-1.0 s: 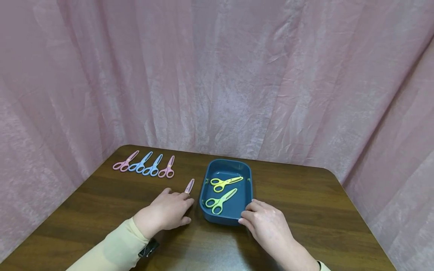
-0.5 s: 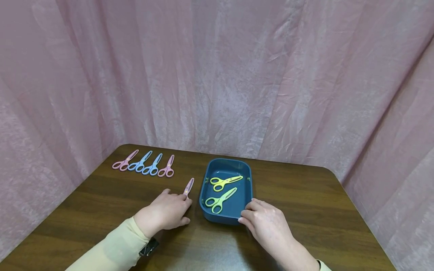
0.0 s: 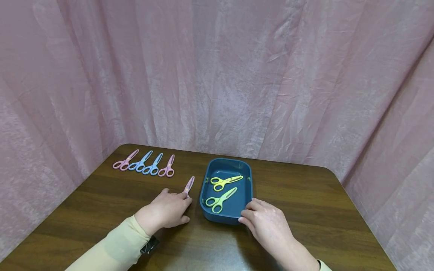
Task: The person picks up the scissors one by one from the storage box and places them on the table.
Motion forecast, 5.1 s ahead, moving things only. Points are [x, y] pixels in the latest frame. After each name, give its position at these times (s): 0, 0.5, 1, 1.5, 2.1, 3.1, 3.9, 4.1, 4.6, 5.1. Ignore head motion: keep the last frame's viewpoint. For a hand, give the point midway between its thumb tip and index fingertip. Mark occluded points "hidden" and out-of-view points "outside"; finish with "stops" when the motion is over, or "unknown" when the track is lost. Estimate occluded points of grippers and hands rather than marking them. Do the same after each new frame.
pink scissors: [187, 189] [187, 186] [187, 181] [188, 173] [187, 169] [184, 167] stops
left hand: [188, 210] [188, 206] [188, 198] [190, 190] [190, 184] [190, 181] [189, 181] [188, 181] [191, 172] [207, 176]

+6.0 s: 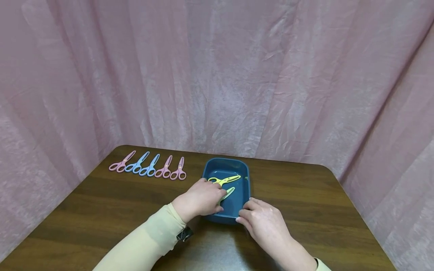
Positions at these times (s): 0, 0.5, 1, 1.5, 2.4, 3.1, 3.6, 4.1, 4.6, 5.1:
green scissors: [222, 199] [221, 199] [221, 199] [222, 199] [222, 197] [223, 195] [227, 190] [228, 186] [213, 184] [197, 183]
blue storage box: [224, 191] [224, 191] [224, 191] [224, 191] [224, 191] [224, 191] [228, 191] [233, 192] [237, 192] [237, 193]
left hand: [222, 202] [218, 205] [217, 205] [218, 204] [219, 204] [220, 201] [225, 197] [223, 194] [209, 193] [194, 193]

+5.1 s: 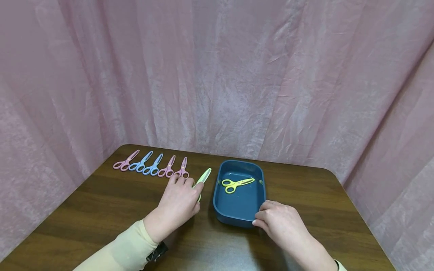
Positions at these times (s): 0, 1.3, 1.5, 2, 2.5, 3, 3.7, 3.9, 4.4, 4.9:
green scissors: [199, 184] [197, 194] [196, 195] [197, 195] [197, 194] [197, 196] [198, 195] [198, 194] [200, 189] [201, 181]
left hand: [196, 193] [193, 202] [193, 203] [193, 205] [196, 206] [194, 216] [195, 218] [196, 216] [199, 209] [202, 199]

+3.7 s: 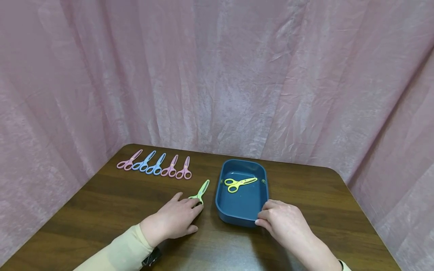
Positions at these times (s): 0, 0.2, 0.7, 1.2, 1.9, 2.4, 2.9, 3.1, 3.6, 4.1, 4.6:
green scissors: [200, 194] [201, 193] [202, 189] [204, 181] [205, 173] [204, 170] stops
left hand: [198, 217] [198, 215] [201, 208] [205, 199] [209, 190] [209, 184] [207, 184] stops

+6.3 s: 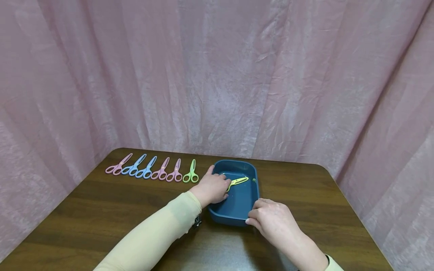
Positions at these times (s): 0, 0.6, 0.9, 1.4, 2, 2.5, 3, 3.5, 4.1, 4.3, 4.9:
yellow scissors: [232, 183] [232, 183] [233, 184] [233, 187] [235, 189] [235, 186] [231, 176] [218, 179] [204, 186] [202, 190] [201, 201]
blue storage box: [234, 193] [234, 193] [234, 193] [234, 193] [234, 193] [234, 193] [236, 193] [244, 194] [250, 196] stops
left hand: [226, 189] [226, 189] [227, 190] [229, 192] [234, 194] [234, 191] [229, 182] [215, 186] [200, 194] [198, 197] [197, 209]
right hand: [245, 222] [245, 222] [245, 221] [245, 221] [245, 221] [245, 221] [247, 222] [259, 225] [267, 227] stops

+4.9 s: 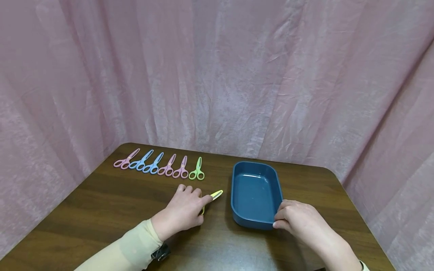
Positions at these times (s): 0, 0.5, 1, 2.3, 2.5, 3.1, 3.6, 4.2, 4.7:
yellow scissors: [207, 199] [207, 202] [208, 202] [213, 206] [214, 207] stops
left hand: [203, 207] [203, 209] [203, 210] [211, 218] [213, 222] [217, 227] [217, 234] stops

